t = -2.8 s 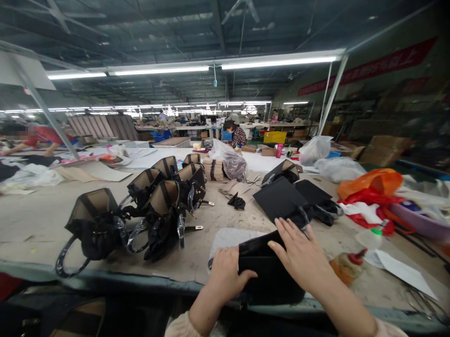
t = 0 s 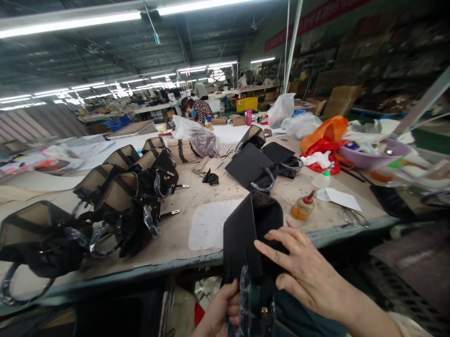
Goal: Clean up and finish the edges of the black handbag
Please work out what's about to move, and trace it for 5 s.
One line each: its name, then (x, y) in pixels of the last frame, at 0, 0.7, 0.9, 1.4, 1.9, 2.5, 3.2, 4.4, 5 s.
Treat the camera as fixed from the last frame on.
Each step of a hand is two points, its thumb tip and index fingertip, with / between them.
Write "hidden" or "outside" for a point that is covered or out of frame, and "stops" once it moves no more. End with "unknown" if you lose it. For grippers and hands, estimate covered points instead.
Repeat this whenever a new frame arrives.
right hand: (274, 282)/(258, 245) (279, 318)/(257, 281) (288, 272)/(276, 253) (261, 269)/(256, 259) (254, 245)/(244, 240) (256, 241)/(248, 245) (258, 264)/(259, 263) (262, 251)/(273, 268) (267, 256)/(272, 257)

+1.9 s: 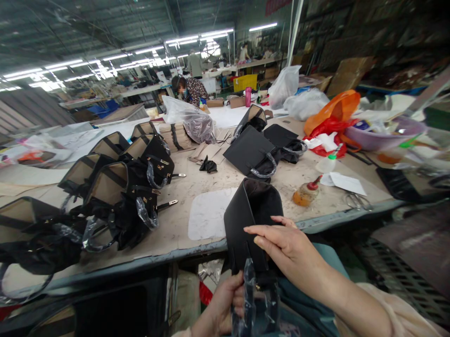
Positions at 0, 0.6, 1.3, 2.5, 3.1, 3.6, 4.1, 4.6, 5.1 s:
right hand: (258, 240)/(246, 234) (261, 236)/(251, 240) (263, 261)/(264, 259) (267, 246)/(279, 264) (273, 252)/(279, 252) (256, 230)/(272, 249) (263, 239)/(274, 254) (270, 280)/(272, 258) (264, 229)/(276, 249)

